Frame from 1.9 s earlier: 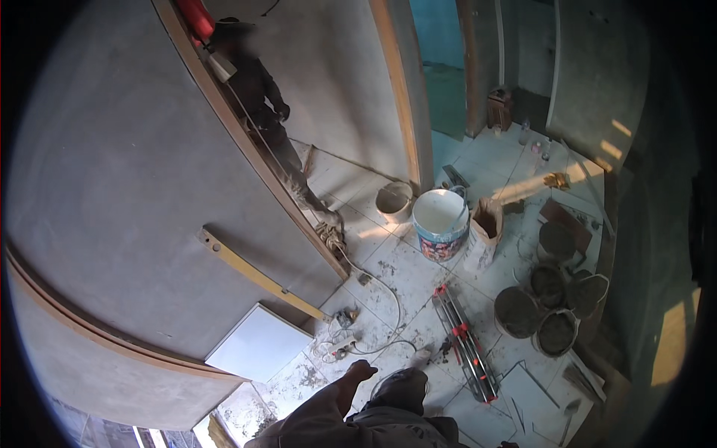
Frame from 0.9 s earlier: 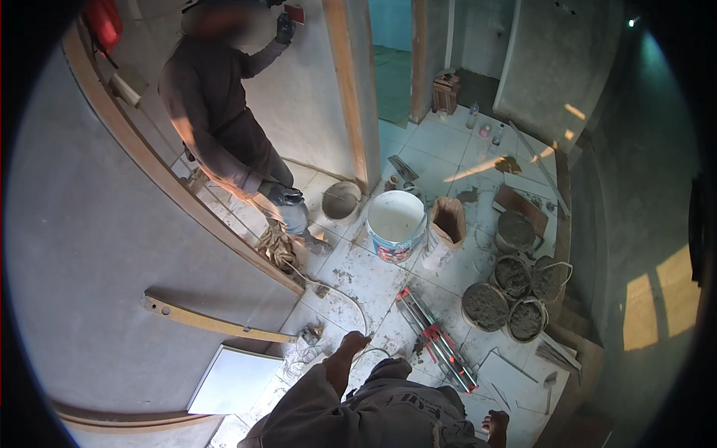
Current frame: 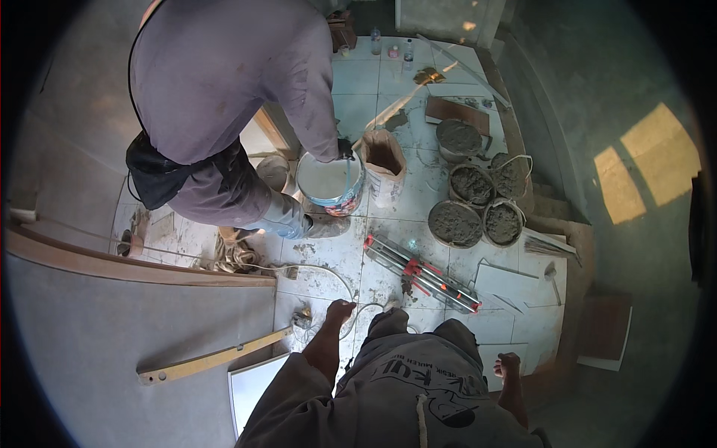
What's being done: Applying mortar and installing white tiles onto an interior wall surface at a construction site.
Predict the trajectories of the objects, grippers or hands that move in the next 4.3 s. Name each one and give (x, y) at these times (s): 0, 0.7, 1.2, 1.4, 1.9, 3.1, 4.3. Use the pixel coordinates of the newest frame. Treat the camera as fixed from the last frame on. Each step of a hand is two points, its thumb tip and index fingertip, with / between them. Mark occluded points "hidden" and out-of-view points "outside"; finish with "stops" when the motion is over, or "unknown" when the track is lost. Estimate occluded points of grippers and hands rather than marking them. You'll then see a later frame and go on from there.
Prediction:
left hand: (354, 305)/(348, 308) (352, 297)/(346, 302) (350, 298)/(346, 305) (350, 301)/(347, 309) (365, 286)/(359, 286) (498, 294)/(491, 290) (551, 364)/(550, 357)
right hand: (499, 357)/(501, 358) (494, 354)/(497, 356) (498, 348)/(500, 351) (497, 350)/(498, 352) (481, 384)/(479, 388) (450, 435)/(447, 434) (430, 394)/(426, 392)

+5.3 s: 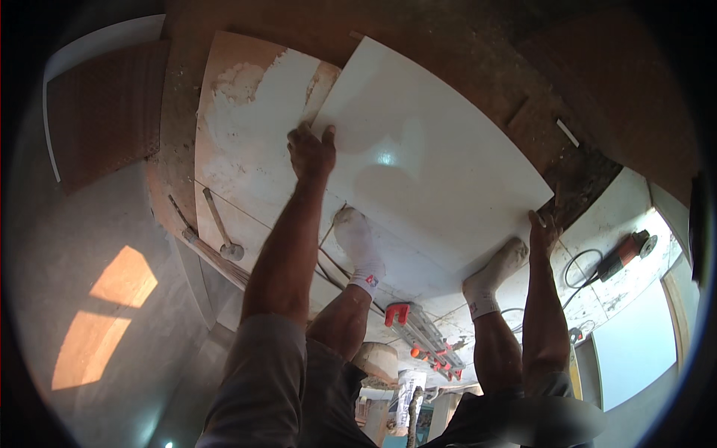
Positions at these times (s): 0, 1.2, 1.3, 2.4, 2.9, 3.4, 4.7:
large white ceramic tile: (423, 162) (413, 371) (395, 396) (328, 14) outside outside outside
left hand: (332, 130)/(303, 125) (282, 238)/(279, 242) (255, 263)/(252, 264) (196, 7)/(207, 16) outside stops
right hand: (531, 213)/(542, 208) (589, 398)/(582, 392) (561, 423)/(556, 418) (463, 99)/(473, 97) (473, 63)/(482, 64) (473, 64)/(480, 60) (480, 51)/(479, 55)

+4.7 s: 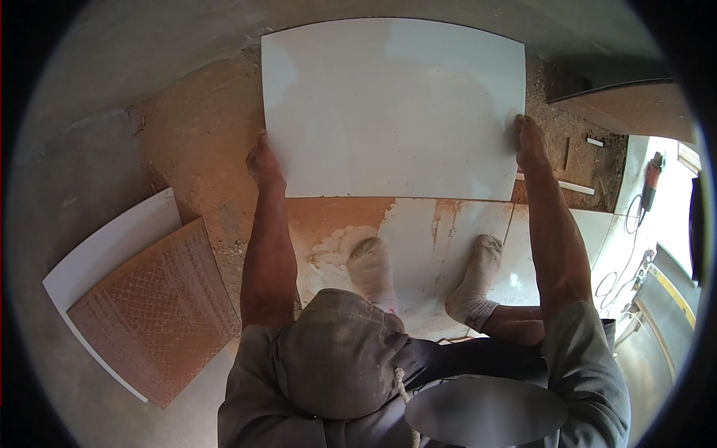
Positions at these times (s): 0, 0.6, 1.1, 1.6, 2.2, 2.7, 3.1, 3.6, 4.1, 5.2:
large white ceramic tile: (394, 112) (400, 109) (401, 111) (395, 146) hidden hidden hidden (47, 119) (43, 120) (57, 111)
left hand: (263, 130)/(274, 134) (266, 130)/(276, 134) (267, 135)/(275, 141) (272, 194)/(282, 194) (193, 190)/(210, 173) (35, 237)/(32, 227) unknown
right hand: (520, 118)/(514, 118) (520, 119)/(515, 116) (526, 119)/(521, 120) (587, 165)/(579, 136) unknown

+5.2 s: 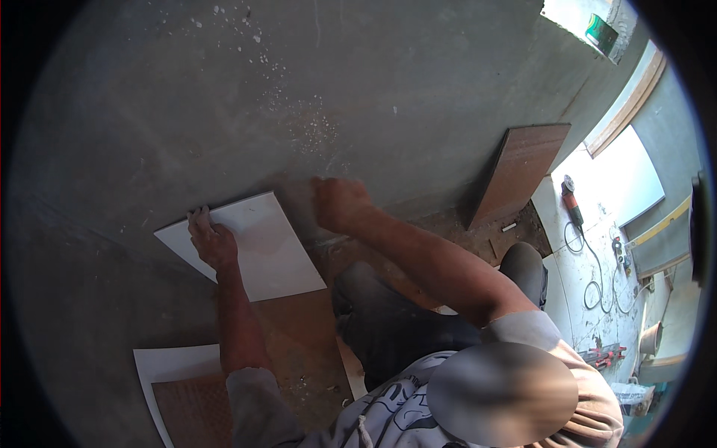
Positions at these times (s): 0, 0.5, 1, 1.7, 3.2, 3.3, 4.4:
large white ceramic tile: (252, 248) (252, 249) (253, 262) stops
left hand: (211, 226)/(204, 209) (209, 224)/(196, 208) (360, 273)/(333, 258) (412, 311)/(402, 287) (500, 240)/(480, 246) (516, 246)/(497, 253) (621, 281)/(612, 280)
right hand: (324, 208)/(321, 195) (489, 254)/(494, 246) (496, 260)/(512, 240) (531, 297)/(540, 280) outside outside (609, 441)/(596, 447)

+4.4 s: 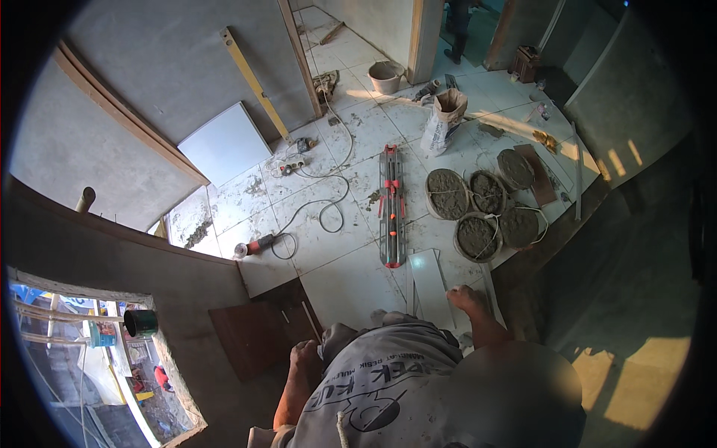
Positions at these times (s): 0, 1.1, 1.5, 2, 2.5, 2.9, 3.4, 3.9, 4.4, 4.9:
left hand: (315, 345)/(315, 349) (274, 180)/(276, 186) (293, 155)/(294, 161) (315, 105)/(313, 114) (290, 90)/(291, 96) (318, 89)/(317, 94) (325, 69)/(327, 79) (325, 60)/(325, 70) (319, 70)/(319, 81) (358, 119)/(365, 128)
right hand: (449, 292)/(453, 293) (408, 220)/(410, 224) (410, 153)/(413, 154) (370, 105)/(374, 109) (351, 80)/(354, 85) (359, 70)/(359, 76) (363, 70)/(363, 73) (363, 69)/(362, 76) (350, 69)/(347, 73) (338, 70)/(338, 73)

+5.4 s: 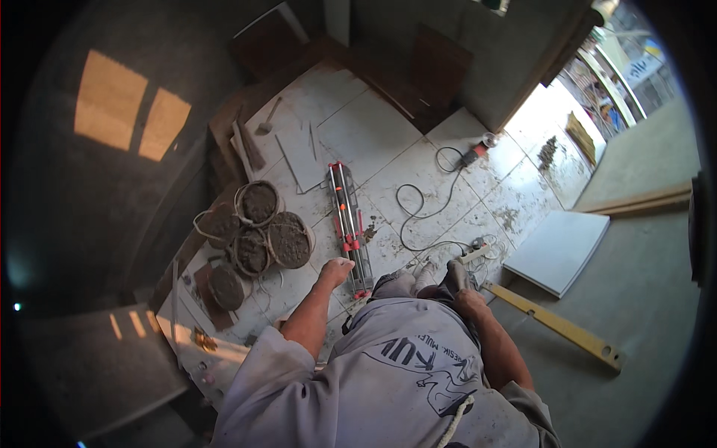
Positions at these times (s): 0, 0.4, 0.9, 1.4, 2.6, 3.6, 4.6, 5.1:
left hand: (352, 264)/(349, 266) (372, 297)/(369, 302) (362, 286)/(365, 291) (307, 243)/(309, 246) (325, 236)/(328, 245) (351, 220)/(356, 227) (294, 123)/(296, 132) (294, 88)/(295, 98)
right hand: (457, 302)/(459, 302) (482, 233)/(484, 233) (476, 160)/(479, 164) (478, 248)/(482, 253) (484, 221)/(486, 228) (445, 117)/(450, 120) (441, 102)/(445, 110) (405, 15)/(409, 19)

